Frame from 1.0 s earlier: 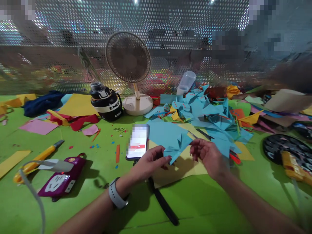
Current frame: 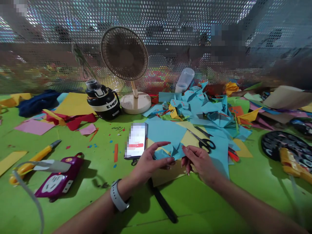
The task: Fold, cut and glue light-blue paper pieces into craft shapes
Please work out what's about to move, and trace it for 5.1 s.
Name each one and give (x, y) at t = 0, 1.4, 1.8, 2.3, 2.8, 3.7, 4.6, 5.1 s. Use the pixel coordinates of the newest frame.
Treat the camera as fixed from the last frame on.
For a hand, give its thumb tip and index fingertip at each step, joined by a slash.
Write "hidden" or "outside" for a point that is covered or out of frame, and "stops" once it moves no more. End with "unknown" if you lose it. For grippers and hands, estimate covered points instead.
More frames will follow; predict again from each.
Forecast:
folded light-blue paper shape: (171, 151) (172, 155) (174, 156) (170, 150) (170, 149) (173, 167) (176, 150) (184, 172)
left hand: (173, 159)/(169, 144) (175, 162)/(170, 158) (176, 163)/(172, 158) (170, 155)/(166, 143) (168, 152)/(161, 145) (160, 152)/(170, 149) (170, 160)/(171, 161) (177, 186)/(180, 186)
right hand: (181, 149)/(182, 159) (181, 150)/(177, 163) (182, 149)/(184, 161) (180, 151)/(186, 162) (175, 158)/(180, 166) (181, 156)/(178, 158) (186, 139)/(180, 141) (151, 122)/(144, 133)

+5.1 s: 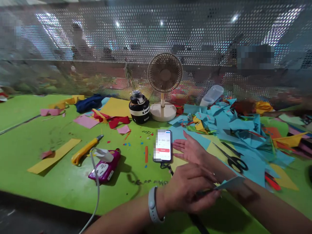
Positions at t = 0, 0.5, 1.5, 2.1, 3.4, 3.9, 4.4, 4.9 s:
folded light-blue paper shape: (227, 185) (224, 183) (198, 161) (197, 157) stops
smartphone with black strap: (163, 146) (151, 142) stops
left hand: (221, 197)/(221, 197) (216, 194)/(221, 195) (192, 162)/(191, 164) (193, 154)/(195, 148) (196, 167)/(194, 146) stops
right hand: (181, 132)/(174, 140) (166, 130)/(159, 136) (259, 166)/(256, 158) (221, 142)/(218, 140) (196, 130)/(195, 129) (184, 123)/(186, 125) (231, 102)/(232, 101) (196, 131)/(195, 131)

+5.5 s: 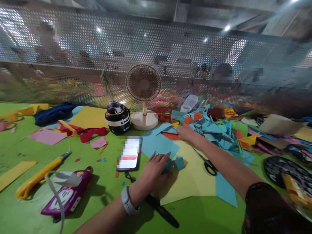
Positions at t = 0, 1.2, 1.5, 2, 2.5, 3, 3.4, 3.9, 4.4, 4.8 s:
black-handled scissors: (208, 164) (208, 164) (208, 164) (208, 164) (208, 164) (206, 163) (206, 162) (195, 167) (195, 184) (195, 185)
thin orange paper strip: hidden hidden hidden hidden (180, 140) (173, 164) (185, 186) (175, 176) (172, 171) (171, 173)
left hand: (168, 171)/(171, 154) (166, 168)/(171, 153) (165, 169)/(171, 154) (165, 167)/(171, 153) (169, 158)/(169, 149) (176, 163)/(175, 165) (190, 188)/(186, 192) (180, 179)/(175, 184) (173, 174)/(173, 177) (174, 175)/(173, 177)
right hand: (176, 136)/(175, 131) (173, 135)/(172, 136) (171, 136)/(172, 135) (168, 136)/(166, 132) (181, 139)/(180, 141) (192, 167)/(190, 166) (210, 169)/(212, 170) (200, 175)/(197, 175) (195, 189)/(200, 195) (195, 191)/(200, 197)

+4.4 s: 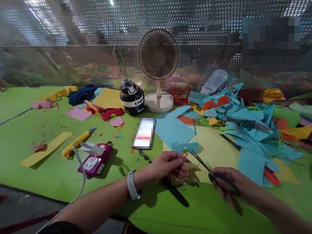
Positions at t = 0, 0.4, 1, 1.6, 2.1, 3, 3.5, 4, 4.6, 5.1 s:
black-handled scissors: (212, 173) (211, 175) (210, 180) (209, 183) stops
left hand: (187, 160)/(187, 163) (187, 161)/(186, 163) (187, 161)/(188, 156) (188, 163)/(188, 161) (187, 163)/(187, 161) (187, 165)/(187, 165) (188, 165)/(187, 165) (187, 163)/(186, 162) (186, 160)/(187, 158) (186, 162)/(187, 160)
right hand: (211, 178)/(216, 185) (211, 180)/(216, 187) (209, 189)/(215, 191) (206, 194)/(213, 192) (205, 192)/(213, 193) (206, 190)/(213, 192) (206, 191)/(215, 191) (207, 193)/(214, 192) stops

